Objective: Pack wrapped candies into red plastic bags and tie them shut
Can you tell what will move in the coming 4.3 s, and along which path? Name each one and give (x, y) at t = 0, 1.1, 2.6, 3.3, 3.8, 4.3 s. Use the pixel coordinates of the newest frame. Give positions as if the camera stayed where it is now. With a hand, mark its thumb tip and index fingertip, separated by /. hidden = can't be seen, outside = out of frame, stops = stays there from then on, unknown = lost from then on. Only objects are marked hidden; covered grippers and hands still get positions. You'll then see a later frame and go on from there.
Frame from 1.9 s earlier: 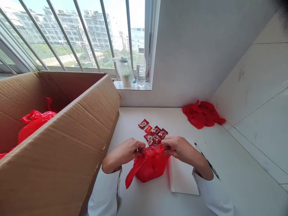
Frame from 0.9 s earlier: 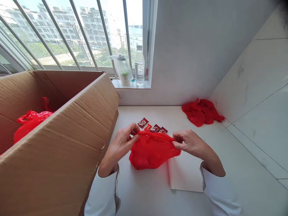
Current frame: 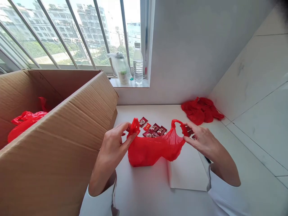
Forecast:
red plastic bag of candies: (153, 149) (146, 149) (147, 158) (147, 157) (147, 157) (149, 153)
red and pink snack packet: hidden hidden (137, 157) (145, 146) (145, 152) (147, 169)
left hand: (134, 131)/(132, 137) (157, 177)/(164, 189) unknown
right hand: (187, 135)/(182, 131) (152, 164)/(145, 145) (147, 155)/(141, 151) (154, 143)/(145, 142) (153, 146)/(147, 146) (154, 174)/(163, 174)

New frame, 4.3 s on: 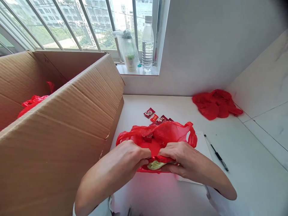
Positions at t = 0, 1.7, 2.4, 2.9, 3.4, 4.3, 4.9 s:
red and pink snack packet: (156, 163) (155, 146) (149, 154) stops
left hand: (144, 158)/(140, 168) (134, 139)/(138, 144) (140, 137)/(152, 133) (135, 137)/(152, 125) (136, 134)/(152, 115) (138, 139)/(156, 117) (139, 138)/(157, 117)
right hand: (162, 166)/(172, 167) (162, 145)/(158, 149) (170, 142)/(162, 139) (158, 137)/(154, 137) (163, 136)/(153, 130) unknown

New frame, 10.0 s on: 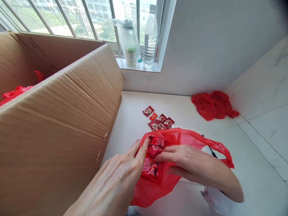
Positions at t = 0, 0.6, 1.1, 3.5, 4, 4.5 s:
red plastic bag of candies: (160, 165) (162, 166) (166, 162) (157, 161) (154, 155) (179, 155)
left hand: (133, 183)/(148, 153) (130, 170)/(161, 147) (135, 162)/(156, 136) (133, 168)/(150, 137) unknown
right hand: (168, 167)/(159, 169) (157, 118)/(150, 120) (155, 118)/(152, 115) unknown

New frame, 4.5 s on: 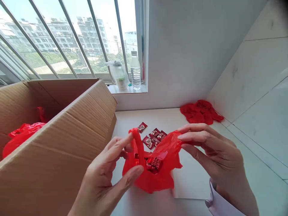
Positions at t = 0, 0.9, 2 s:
red plastic bag of candies: (153, 165) (160, 172) (154, 172)
left hand: (140, 162)/(136, 134) (164, 150)/(168, 160) (145, 149)/(153, 156)
right hand: (187, 144)/(181, 140) (170, 152)/(160, 140) (153, 149)/(148, 151)

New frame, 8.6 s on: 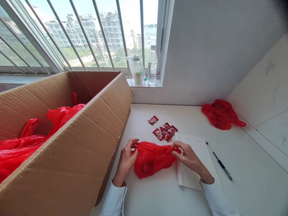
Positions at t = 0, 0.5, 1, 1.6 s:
red plastic bag of candies: (153, 160) (158, 158) (155, 151) (159, 155)
left hand: (140, 146)/(141, 143) (151, 150)/(156, 152) (137, 132)/(139, 134) (130, 164)/(132, 170)
right hand: (171, 151)/(172, 152) (170, 147)/(170, 150) (177, 150)/(178, 150) (186, 140)/(185, 137)

